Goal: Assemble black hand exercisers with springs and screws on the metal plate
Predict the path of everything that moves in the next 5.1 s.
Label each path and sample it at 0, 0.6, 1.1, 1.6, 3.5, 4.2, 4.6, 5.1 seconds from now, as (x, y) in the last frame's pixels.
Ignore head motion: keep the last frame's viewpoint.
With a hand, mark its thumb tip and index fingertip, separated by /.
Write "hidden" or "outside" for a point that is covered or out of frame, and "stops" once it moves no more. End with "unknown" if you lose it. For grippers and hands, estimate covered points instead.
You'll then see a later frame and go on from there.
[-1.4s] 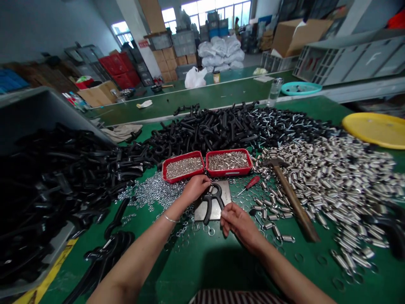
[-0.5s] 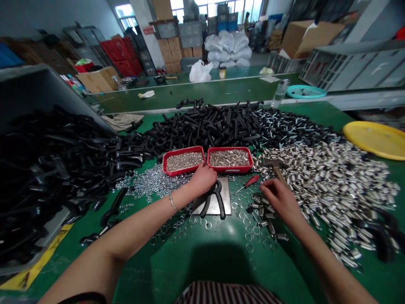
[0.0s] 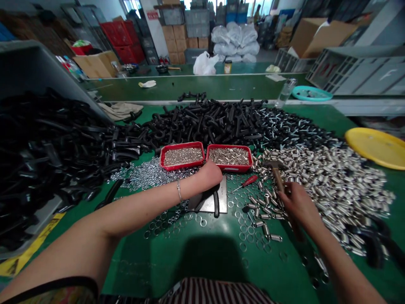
black hand exerciser: (212, 197) (214, 192) (212, 195) (205, 193) (205, 193) (211, 191) stops
wooden-handled hammer: (285, 195) (287, 183) (232, 183) (244, 193) hidden (283, 198) stops
red-handled screwdriver: (247, 182) (247, 182) (247, 182) (247, 182) hidden (227, 177) (215, 179) (223, 176)
left hand: (215, 174)/(215, 178) (213, 177)/(212, 177) (208, 195)/(210, 190) (176, 154)/(177, 155) (177, 200)/(179, 200) (206, 193)/(207, 193) stops
right hand: (279, 190)/(282, 184) (275, 177)/(272, 177) (233, 187)/(231, 186) (246, 198)/(244, 197) unknown

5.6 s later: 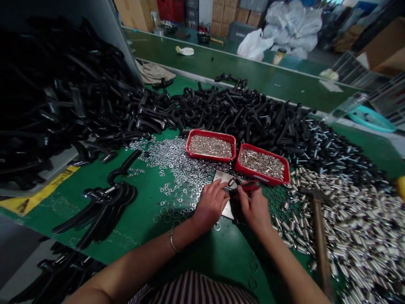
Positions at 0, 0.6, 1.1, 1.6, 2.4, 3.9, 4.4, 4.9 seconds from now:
black hand exerciser: (232, 195) (235, 198) (239, 197) (238, 198) (235, 201) (91, 204) (103, 216) (103, 216)
wooden-handled hammer: (320, 236) (320, 236) (320, 236) (323, 235) (263, 215) hidden (335, 239) (335, 239)
red-handled screwdriver: (247, 187) (274, 177) (256, 193) stops
left hand: (229, 198)/(228, 198) (231, 195)/(231, 195) (236, 191)/(231, 191) (234, 196)/(236, 193) (230, 199)/(226, 188) (87, 200)/(91, 191) (169, 165)/(168, 165) (174, 165)/(175, 166)
right hand: (240, 188)/(242, 186) (267, 182)/(267, 184) (285, 205)/(281, 202) (315, 222)/(317, 221) (262, 218)/(265, 225) unknown

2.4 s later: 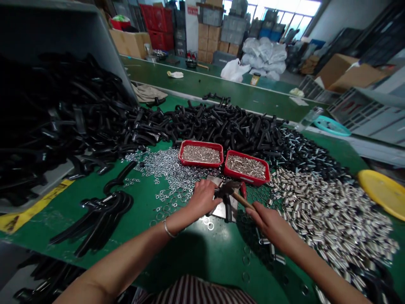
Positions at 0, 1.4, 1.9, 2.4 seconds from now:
black hand exerciser: (225, 199) (94, 207) (106, 218) (106, 218)
wooden-handled hammer: (247, 205) hidden (305, 220) (305, 220)
left hand: (221, 199)/(217, 189) (89, 206)/(92, 199) (165, 172)/(163, 171) (170, 172)/(170, 173)

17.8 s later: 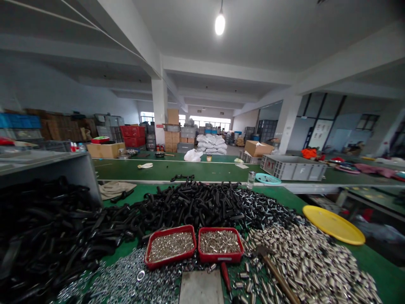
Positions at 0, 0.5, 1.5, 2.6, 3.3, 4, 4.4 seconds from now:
black exerciser handle: hidden outside outside outside (202, 284) (202, 297) (206, 301)
black exerciser handle: hidden hidden hidden outside (190, 291) (193, 300) (195, 303)
silver metal spring: hidden outside outside (202, 290) (194, 264) (194, 267) (196, 273)

